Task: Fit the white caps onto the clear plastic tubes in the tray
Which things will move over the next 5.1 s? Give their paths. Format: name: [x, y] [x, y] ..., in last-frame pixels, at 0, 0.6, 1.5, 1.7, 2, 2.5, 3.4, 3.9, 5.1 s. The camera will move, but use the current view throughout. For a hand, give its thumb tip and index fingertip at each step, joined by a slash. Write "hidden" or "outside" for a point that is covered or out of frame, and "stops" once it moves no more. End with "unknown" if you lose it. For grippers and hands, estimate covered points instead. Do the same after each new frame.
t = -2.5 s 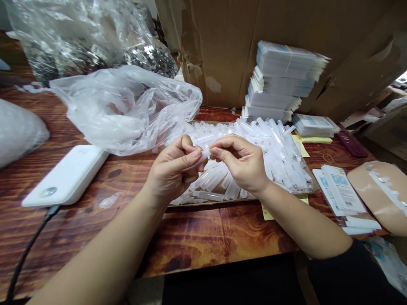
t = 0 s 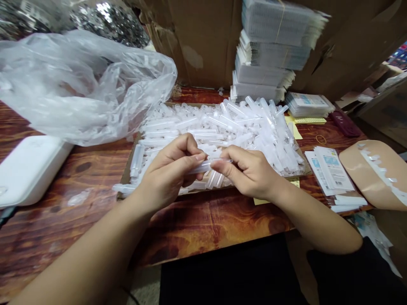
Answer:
clear plastic tube: [200, 167] [220, 142] hidden hidden hidden hidden hidden hidden hidden
clear plastic tube: hidden [193, 184] [195, 184] [191, 179] [155, 140] [167, 137] [196, 164] [198, 166] [202, 147]
small white cap: [213, 164] [238, 143] hidden hidden hidden hidden hidden hidden hidden
small white cap: hidden hidden hidden hidden hidden [200, 156] [215, 163] [216, 169] [227, 146]
left hand: [210, 158]/[191, 161] [186, 148]/[171, 137] [191, 184]/[195, 184] [193, 180]/[191, 178] [177, 152]/[159, 143] [172, 149]/[160, 136] [201, 168]/[192, 167] [205, 167]/[196, 167] [207, 153]/[196, 148]
right hand: [212, 171]/[217, 170] [235, 144]/[241, 150] [236, 175]/[233, 187] [233, 166]/[229, 175] [197, 181]/[193, 192] [201, 160]/[200, 158] [210, 170]/[219, 162] [213, 174]/[228, 180] [232, 154]/[233, 153]

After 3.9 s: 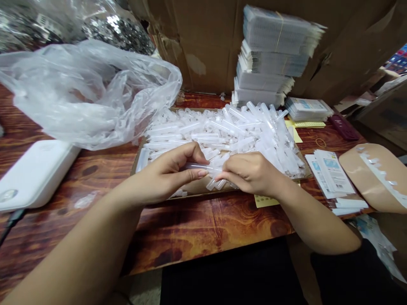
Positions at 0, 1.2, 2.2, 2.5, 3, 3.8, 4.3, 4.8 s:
clear plastic tube: [202, 169] [207, 150] [202, 156] [203, 159] [207, 162] [219, 143] hidden hidden
clear plastic tube: hidden hidden hidden hidden hidden hidden [149, 194] [134, 185]
small white cap: [220, 171] [231, 149] [222, 154] [220, 158] [223, 161] [237, 142] hidden hidden
left hand: [209, 170]/[201, 170] [212, 156]/[201, 152] [212, 163]/[195, 158] [214, 166]/[197, 161] [217, 168]/[202, 163] [194, 161]/[183, 140] [132, 193]/[142, 187] [135, 190]/[127, 176]
right hand: [217, 177]/[231, 182] [235, 157]/[236, 156] [225, 158]/[222, 155] [221, 160]/[223, 164] [217, 164]/[224, 166] [234, 141]/[240, 147] [231, 149]/[228, 148] [194, 191]/[183, 203]

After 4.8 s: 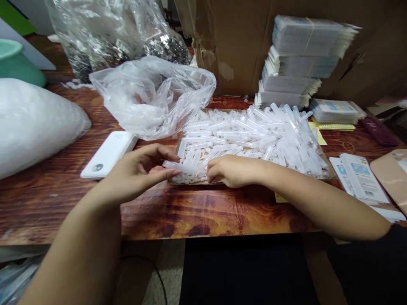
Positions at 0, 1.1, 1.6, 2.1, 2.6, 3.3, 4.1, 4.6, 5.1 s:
clear plastic tube: [179, 167] [236, 146] [231, 157] [233, 163] [217, 158] [219, 157] [228, 161] [230, 162] [233, 164]
small white cap: hidden [248, 142] [240, 157] [244, 163] hidden hidden hidden hidden hidden
small white cap: hidden hidden hidden hidden hidden [257, 137] [243, 155] [247, 157] [239, 161]
left hand: [180, 170]/[173, 160] [237, 148]/[227, 151] [227, 163]/[225, 161] [226, 170]/[226, 171] [224, 159]/[223, 155] [230, 157]/[223, 152] [228, 165]/[221, 163] [230, 164]/[223, 164] [225, 172]/[229, 175]
right hand: [219, 179]/[210, 188] [248, 146]/[250, 146] [249, 157]/[240, 164] [246, 164]/[248, 175] [262, 168]/[261, 178] [257, 137]/[258, 133] [240, 151]/[248, 166] [238, 160]/[240, 162] [230, 158]/[243, 168]

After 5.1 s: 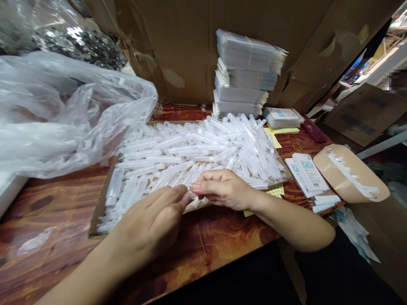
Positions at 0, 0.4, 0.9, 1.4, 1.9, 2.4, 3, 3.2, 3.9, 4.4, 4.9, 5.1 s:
clear plastic tube: [189, 194] [228, 140] hidden hidden hidden hidden hidden hidden hidden hidden hidden hidden
clear plastic tube: hidden hidden hidden hidden hidden [186, 176] [187, 188] [189, 190] [165, 185] [180, 183] [189, 190] [189, 190]
clear plastic tube: hidden hidden hidden hidden hidden [166, 172] [154, 186] [160, 190] [144, 179] [158, 181] [166, 191] [169, 197]
small white cap: [193, 191] [245, 139] hidden hidden hidden hidden hidden hidden hidden hidden hidden hidden
small white cap: hidden hidden hidden hidden hidden [199, 168] [198, 184] [201, 187] hidden hidden hidden hidden
small white cap: hidden hidden hidden hidden hidden hidden hidden hidden hidden [215, 160] [204, 181] [201, 184]
left hand: [181, 204]/[186, 208] [163, 173]/[160, 158] [127, 182]/[117, 190] [145, 194]/[136, 188] [141, 175]/[142, 179] [181, 182]/[180, 178] [181, 191]/[179, 193] [184, 191]/[179, 197] [169, 174]/[162, 181] [183, 186]/[177, 183] [192, 193]/[185, 193] [190, 194]/[182, 195]
right hand: [178, 193]/[201, 196] [234, 144]/[235, 145] [224, 150]/[224, 144] [174, 203]/[175, 213] [196, 183]/[187, 185] [197, 171]/[199, 170] [198, 186]/[196, 185] [204, 186]/[203, 196] [236, 185]/[237, 193] [213, 166]/[212, 159] [198, 191]/[195, 183] [196, 184]/[206, 192]

